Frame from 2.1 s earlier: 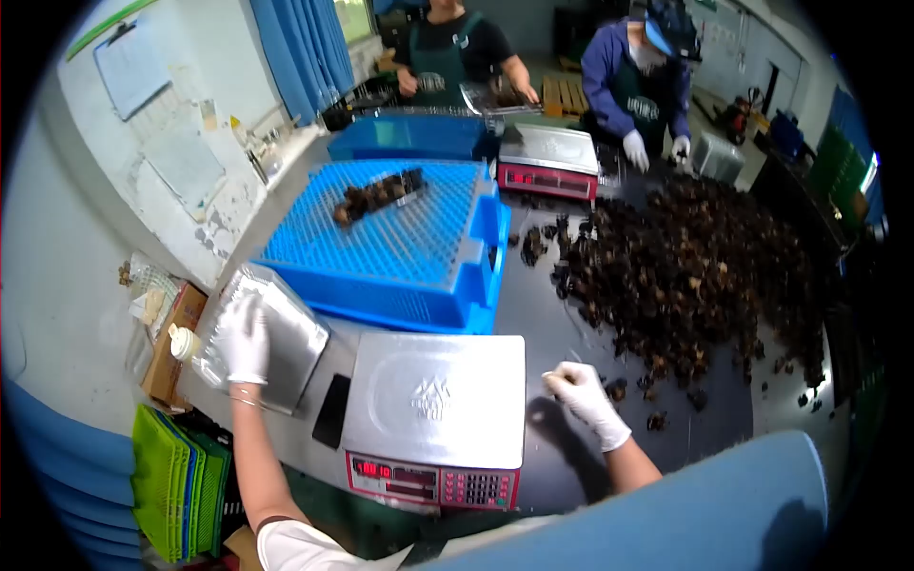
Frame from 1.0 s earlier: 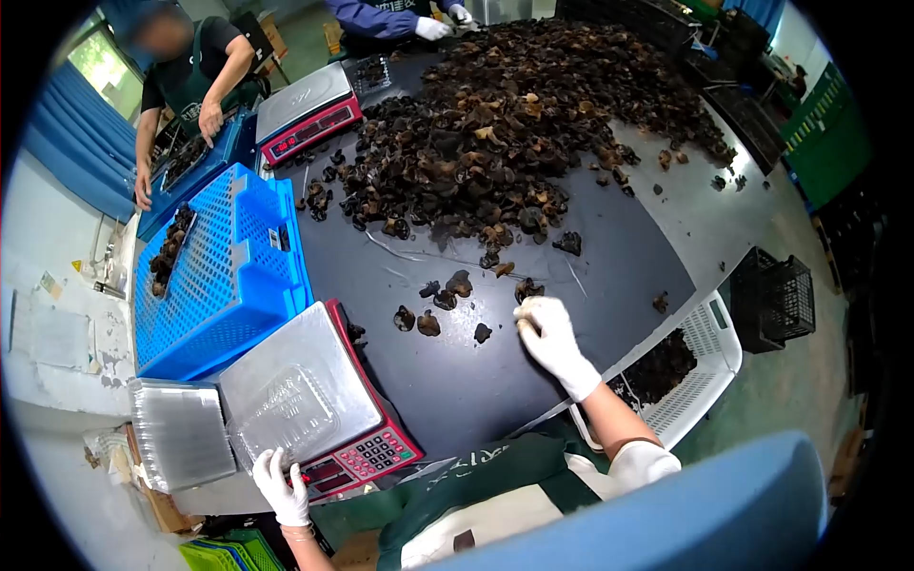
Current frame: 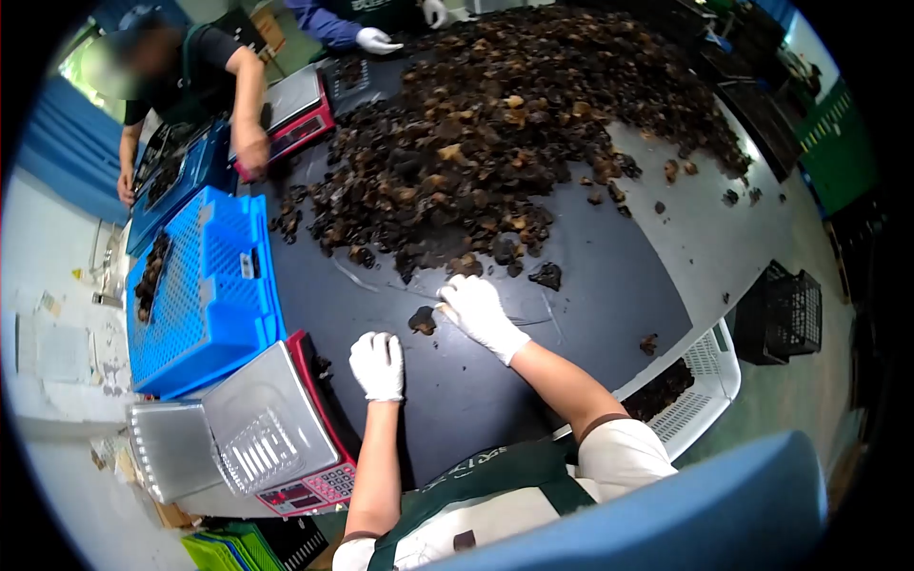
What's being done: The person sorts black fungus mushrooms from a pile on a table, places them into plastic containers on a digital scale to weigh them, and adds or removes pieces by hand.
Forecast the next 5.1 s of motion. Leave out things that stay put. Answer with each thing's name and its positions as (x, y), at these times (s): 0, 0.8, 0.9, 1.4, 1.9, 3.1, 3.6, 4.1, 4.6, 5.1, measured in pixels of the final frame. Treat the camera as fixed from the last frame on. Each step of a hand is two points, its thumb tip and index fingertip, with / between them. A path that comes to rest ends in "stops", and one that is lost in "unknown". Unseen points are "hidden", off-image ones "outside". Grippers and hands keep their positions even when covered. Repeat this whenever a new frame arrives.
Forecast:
small bunch of black fungus: hidden hidden hidden (481, 352) (357, 469) (259, 442) stops
black fungus piece: (546, 277) (546, 277) (546, 277) (546, 277) (546, 277) (546, 277) (685, 339) hidden hidden hidden
black fungus piece: (648, 344) (653, 341) (645, 344) (556, 279) (478, 292) hidden hidden hidden hidden hidden
left hand: (394, 339)/(388, 339) (499, 275)/(501, 251) (505, 264)/(514, 235) (482, 348)/(487, 339) (348, 460)/(354, 450) (415, 466)/(394, 437) (591, 382)/(591, 337) (653, 391)/(669, 356) (677, 390)/(695, 374) (364, 270)/(338, 263)
right hand: (442, 307)/(444, 295) (647, 336)/(655, 326) (636, 348)/(648, 334) (553, 283)/(554, 267) (465, 299)/(462, 288) (470, 310)/(475, 300) (696, 341)/(700, 341) (710, 378)/(714, 373) (712, 368)/(713, 364) (604, 218)/(612, 199)

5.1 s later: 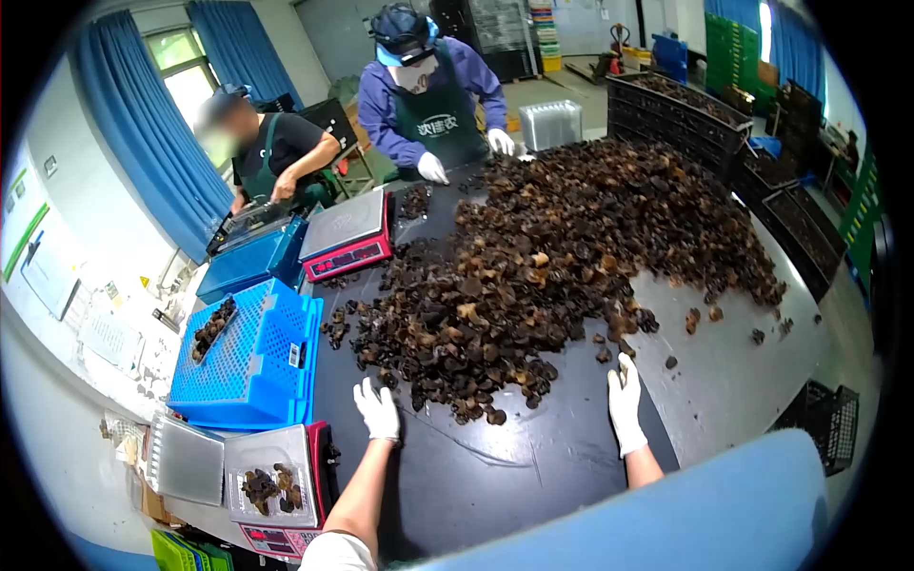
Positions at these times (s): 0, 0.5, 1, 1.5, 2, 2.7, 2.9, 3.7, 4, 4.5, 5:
heap of black fungus: (464, 343) (474, 318) (470, 343) (456, 416) (438, 434) stops
handful of black fungus: hidden hidden hidden hidden hidden hidden hidden hidden (377, 534) (359, 541) (231, 498)
handful of black fungus: hidden hidden hidden hidden hidden hidden hidden hidden (413, 526) (421, 523) (258, 507)
left hand: (385, 390)/(366, 378) (373, 311)/(367, 301) (410, 316)/(419, 310) (414, 363)/(429, 359) (354, 387)/(355, 374) (367, 508)/(361, 490) (405, 555)/(393, 528) (407, 556)/(401, 533) (384, 539)/(379, 526) (370, 549)/(367, 532) (239, 503)/(224, 486)
right hand: (609, 375)/(620, 356) (579, 245)/(583, 237) (500, 268)/(501, 258) (458, 346)/(448, 326) (559, 313)/(565, 296) (510, 486)/(499, 471) (467, 554)/(464, 538) (418, 552)/(402, 517) (419, 536)/(414, 530) (423, 505)/(411, 502) (250, 513)/(246, 504)

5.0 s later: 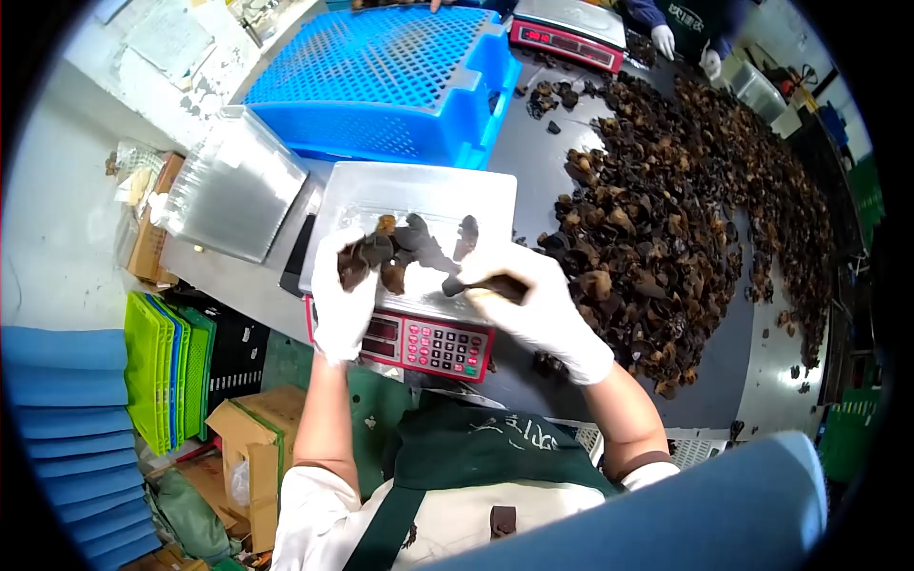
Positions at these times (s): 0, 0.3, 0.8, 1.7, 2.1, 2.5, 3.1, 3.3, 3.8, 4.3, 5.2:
clear plastic tray: (410, 257) (410, 257) (413, 261) (430, 266) stops
handful of black fungus: (364, 257) (372, 234) (362, 235) hidden hidden hidden hidden hidden hidden hidden hidden
handful of black fungus: (488, 287) (402, 266) (399, 263) hidden hidden hidden hidden hidden hidden hidden hidden
left hand: (373, 267)/(363, 233) (363, 274)/(361, 213) (325, 262)/(326, 218) (452, 346)/(463, 314) (546, 346)/(564, 320) (537, 332)/(545, 304) (436, 312)/(459, 274) (394, 273)/(392, 228) (317, 264)/(309, 226) (375, 260)/(360, 203) (325, 275)/(322, 247)
right hand: (473, 297)/(469, 278) (400, 291)/(377, 253) (496, 219)/(482, 204) (522, 308)/(530, 264) (582, 276)/(582, 269) (617, 260)/(601, 240) (558, 273)/(559, 270) (514, 242)/(515, 233) (473, 256)/(466, 224) (424, 311)/(428, 227) (529, 236)/(531, 208)

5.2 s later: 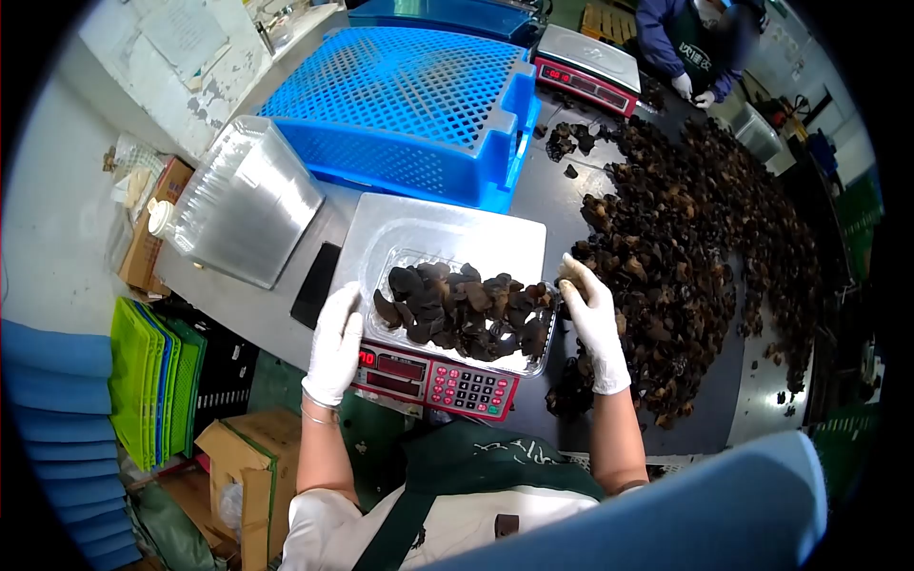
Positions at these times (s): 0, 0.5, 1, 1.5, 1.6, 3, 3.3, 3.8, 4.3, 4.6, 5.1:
brown fungus piece: hidden hidden hidden hidden hidden (613, 329) (595, 309) (499, 312) stops
left hand: (357, 315)/(355, 286) (369, 313)/(363, 286) (479, 309)/(481, 291) (505, 415)/(511, 389) (486, 416)/(484, 381) (383, 311)/(371, 276) (348, 321)/(336, 290) (368, 330)/(361, 308) (295, 319)/(296, 301) (313, 321)/(311, 301) (325, 325)/(321, 306)
right hand: (560, 286)/(562, 259) (542, 302)/(547, 277) (549, 290)/(549, 264) (517, 409)/(505, 380) (575, 431)/(566, 420) (624, 347)/(634, 332) (613, 310)/(613, 297) (562, 255)/(568, 231) (616, 278)/(611, 258) (574, 319)/(581, 298) (592, 313)/(592, 291)

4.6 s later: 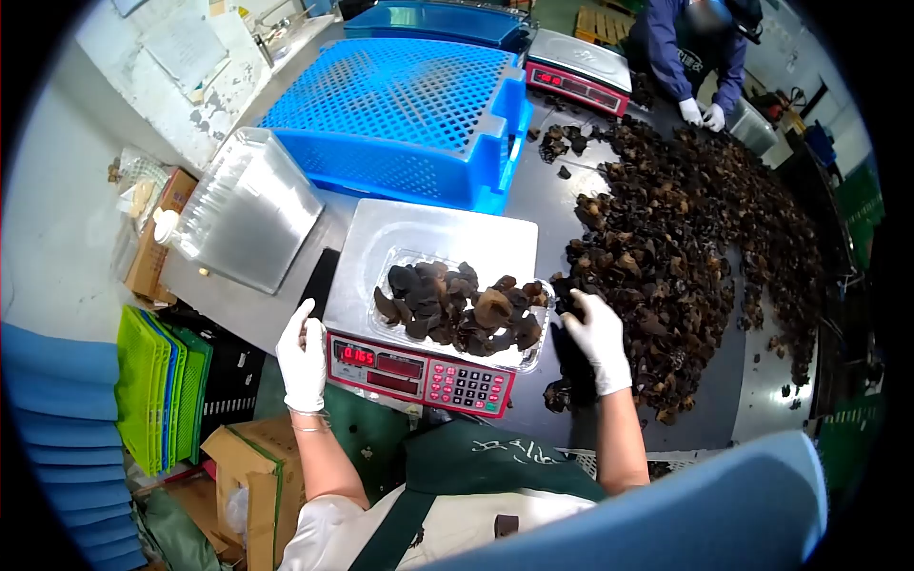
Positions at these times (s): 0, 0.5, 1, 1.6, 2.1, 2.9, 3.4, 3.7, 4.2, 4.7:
clear plastic tray: (461, 307) (461, 307) (461, 307) (463, 318) (441, 185) (396, 61) stops
clear plastic tray: hidden hidden hidden hidden hidden (250, 203) (261, 211) (407, 269) (400, 278) (400, 278)
brown fungus piece: (493, 308) (493, 308) (493, 308) (497, 319) (468, 178) hidden hidden hidden hidden hidden
left hand: (314, 321)/(312, 302) (325, 324)/(321, 306) (370, 318)/(365, 299) (374, 326)/(377, 316) (350, 206)/(356, 196) (229, 200)/(225, 203) (217, 184)/(212, 186) (381, 308)/(392, 298) (601, 390)/(617, 364) (592, 400)/(604, 363)
right hand: (568, 315)/(575, 295) (584, 307)/(584, 286) (545, 263)/(562, 233) (551, 295)/(545, 281) (520, 185)/(512, 175) (604, 315)/(590, 301) (655, 405)/(650, 389) (605, 420)/(607, 404) (593, 415)/(605, 396) (591, 424)/(619, 387)

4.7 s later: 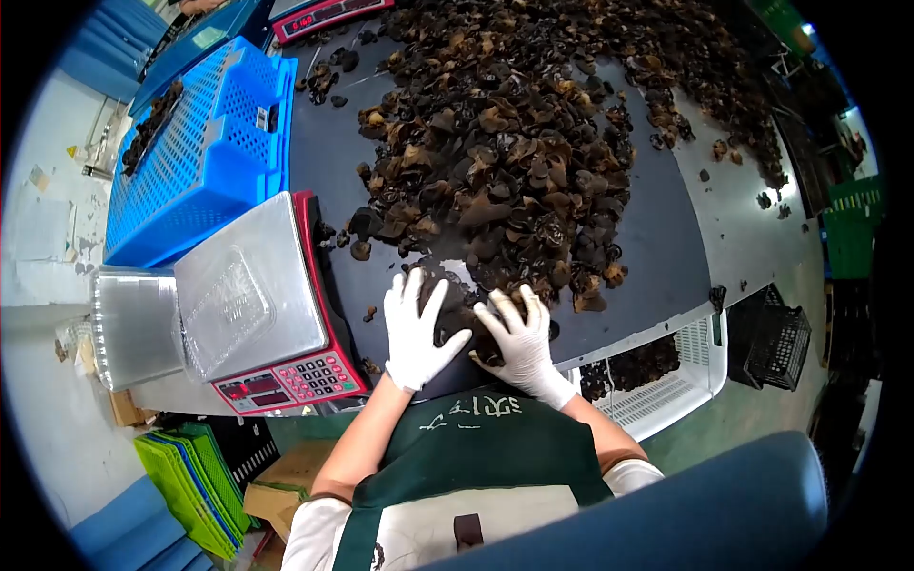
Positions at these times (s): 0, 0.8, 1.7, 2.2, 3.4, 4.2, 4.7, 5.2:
handful of black fungus: (466, 317) (470, 323) (286, 344) (210, 323) (218, 314) stops
handful of black fungus: hidden hidden hidden hidden hidden (446, 334) (445, 338) (369, 349)
handful of black fungus: hidden hidden hidden hidden hidden (503, 328) (489, 337) (454, 305)
left hand: (459, 332)/(442, 287) (469, 350)/(450, 277) (298, 341)/(246, 323) (188, 331)/(183, 315) (466, 325)/(467, 290) (449, 367)/(453, 339) (463, 361)/(462, 344) (338, 322)/(364, 315)
right hand: (479, 356)/(481, 305) (480, 360)/(491, 296) (295, 361)/(254, 321) (228, 333)/(194, 287) (480, 337)/(484, 302) (493, 358)/(484, 339) (491, 350)/(485, 338) (466, 274)/(444, 279)

